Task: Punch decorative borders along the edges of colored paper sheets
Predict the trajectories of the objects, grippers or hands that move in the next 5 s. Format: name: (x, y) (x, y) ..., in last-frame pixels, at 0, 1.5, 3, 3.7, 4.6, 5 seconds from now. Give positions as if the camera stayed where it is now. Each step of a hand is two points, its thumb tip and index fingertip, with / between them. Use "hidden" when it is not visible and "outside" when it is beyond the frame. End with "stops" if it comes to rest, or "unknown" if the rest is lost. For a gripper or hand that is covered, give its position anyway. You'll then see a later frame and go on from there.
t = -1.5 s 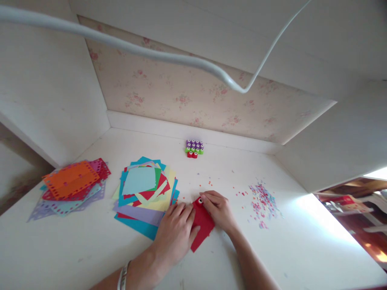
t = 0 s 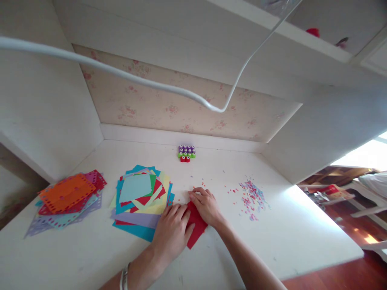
red paper sheet: (194, 224) (194, 220) (190, 220) (189, 215) stops
red craft punch: (187, 160) (187, 160) (188, 161) (205, 190) (204, 198) (205, 197)
left hand: (191, 222)/(193, 213) (190, 219)/(195, 212) (185, 220)/(187, 203) (183, 218)/(193, 200) (190, 213)/(189, 196) (191, 213)/(189, 197)
right hand: (192, 195)/(187, 195) (237, 183)/(233, 181) (189, 163)/(185, 160) (207, 192)/(206, 189) (205, 200)/(206, 197) (206, 200)/(206, 196)

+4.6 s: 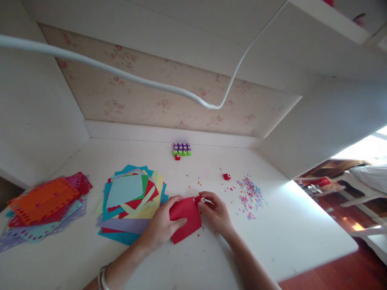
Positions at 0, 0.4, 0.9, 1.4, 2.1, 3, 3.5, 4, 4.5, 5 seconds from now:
red craft punch: (200, 200) (201, 199) (200, 200) (200, 200) (196, 205) (192, 205) stops
left hand: (184, 217)/(183, 199) (185, 217)/(184, 199) (185, 217)/(184, 199) (185, 217)/(184, 199) (185, 221)/(186, 201) (193, 235)/(194, 222) stops
right hand: (200, 203)/(201, 198) (201, 202)/(202, 197) (201, 202)/(202, 198) (201, 202)/(202, 198) (197, 207)/(196, 202) (197, 205)/(193, 204) (198, 203)/(194, 204) (197, 203)/(193, 205) (197, 202)/(193, 206) (195, 202)/(190, 206)

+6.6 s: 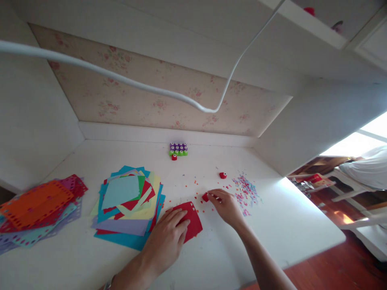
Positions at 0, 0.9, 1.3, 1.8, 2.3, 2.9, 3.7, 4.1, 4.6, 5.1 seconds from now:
red paper sheet: (187, 222) (187, 222) (187, 221) (187, 221) (187, 221) (186, 222) (185, 222) (183, 224) (180, 217) (181, 216)
red craft punch: (206, 197) (225, 182) (225, 182) (225, 182) (231, 178) (227, 176) stops
red craft punch: (174, 157) (174, 157) (174, 157) (174, 157) (174, 157) (174, 157) (174, 157) (177, 163) (196, 187) (196, 199)
left hand: (183, 229)/(193, 222) (185, 228)/(192, 221) (185, 229)/(192, 222) (185, 229)/(192, 222) (185, 228)/(193, 222) (185, 229)/(192, 222) (181, 222)/(179, 205) (179, 225)/(179, 208) (176, 213)/(176, 196) (178, 209)/(177, 198)
right hand: (210, 194)/(206, 195) (228, 180)/(226, 181) (227, 180)/(226, 181) (228, 175)/(227, 177) (236, 179)/(233, 178) (230, 175)/(227, 174) (181, 162)/(177, 156) (178, 163)/(174, 162) (199, 187)/(199, 185) (200, 200)/(199, 196)

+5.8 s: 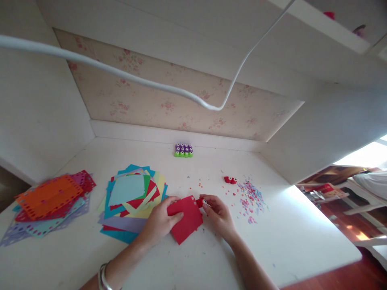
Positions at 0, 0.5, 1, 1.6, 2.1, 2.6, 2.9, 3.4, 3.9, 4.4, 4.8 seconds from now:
red paper sheet: (185, 219) (185, 219) (185, 219) (185, 222) (186, 221) (186, 221) (186, 223) (190, 220) (186, 234) stops
red craft punch: (201, 203) (200, 203) (198, 206) (194, 209) (192, 208) (191, 209) (193, 209) (201, 206) (193, 216) (191, 211) (204, 198)
left hand: (181, 211)/(181, 199) (181, 212)/(181, 200) (181, 212)/(181, 200) (183, 218)/(187, 204) (188, 229)/(190, 215) (188, 228)/(191, 216) (186, 229)/(191, 216) (188, 228)/(192, 215) (185, 216)/(185, 201) (183, 217)/(187, 208) (182, 217)/(187, 210)
right hand: (205, 204)/(203, 200) (204, 206)/(203, 201) (202, 208)/(200, 205) (198, 214)/(193, 206) (199, 215)/(192, 208) (197, 214)/(190, 213) (196, 214)/(190, 213) (204, 209)/(199, 200) (197, 220)/(191, 218) (193, 214)/(189, 209) (205, 200)/(204, 193)

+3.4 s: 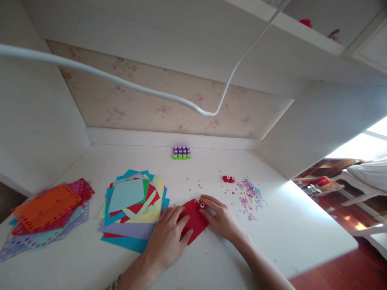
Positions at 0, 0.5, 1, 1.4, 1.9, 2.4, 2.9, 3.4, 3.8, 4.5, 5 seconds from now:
red paper sheet: (192, 222) (188, 235) (186, 238) (187, 236) (185, 235) (185, 234) (187, 230) (190, 231) (189, 229) (193, 222) (192, 219)
red craft punch: (201, 206) (194, 217) (192, 212) (204, 198) (234, 187) (237, 179) stops
green craft punch: (188, 156) (188, 156) (188, 156) (188, 156) (188, 156) (188, 156) (188, 156) (188, 156) (188, 156) (207, 197) (208, 211)
left hand: (190, 229)/(192, 216) (186, 218)/(186, 203) (184, 219)/(187, 210) (183, 219)/(188, 211) (181, 219)/(186, 210) (182, 217)/(186, 207) (183, 216)/(186, 204) (188, 224)/(191, 218) (191, 238)/(193, 228) (192, 233)/(191, 215) (190, 228)/(194, 213)
right hand: (204, 209)/(200, 201) (198, 221)/(192, 219) (193, 215)/(190, 210) (205, 200)/(204, 193) (237, 189)/(235, 184) (241, 180)/(237, 176) (231, 179)/(225, 174) (196, 170)/(191, 164) (191, 161)/(187, 154) (209, 200)/(208, 193) (211, 214)/(209, 206)

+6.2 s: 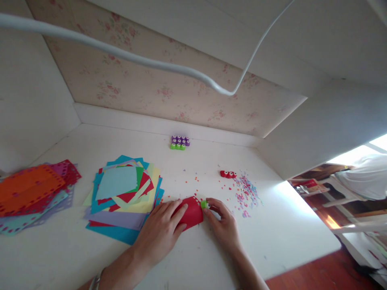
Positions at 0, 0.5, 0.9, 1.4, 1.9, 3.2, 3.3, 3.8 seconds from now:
green craft punch: (204, 205) (202, 209) (199, 209) (196, 208) (195, 209) (245, 188) (246, 185) (242, 166)
left hand: (184, 223)/(189, 205) (184, 225)/(188, 207) (185, 225)/(189, 211) (187, 227)/(189, 214) (187, 226)/(190, 213) (182, 224)/(186, 206) stops
right hand: (207, 210)/(206, 202) (205, 212)/(205, 205) (204, 214)/(200, 207) (205, 216)/(199, 208) (201, 213)/(195, 217) (246, 189)/(245, 185) (247, 186)/(246, 182) (244, 168)/(242, 164)

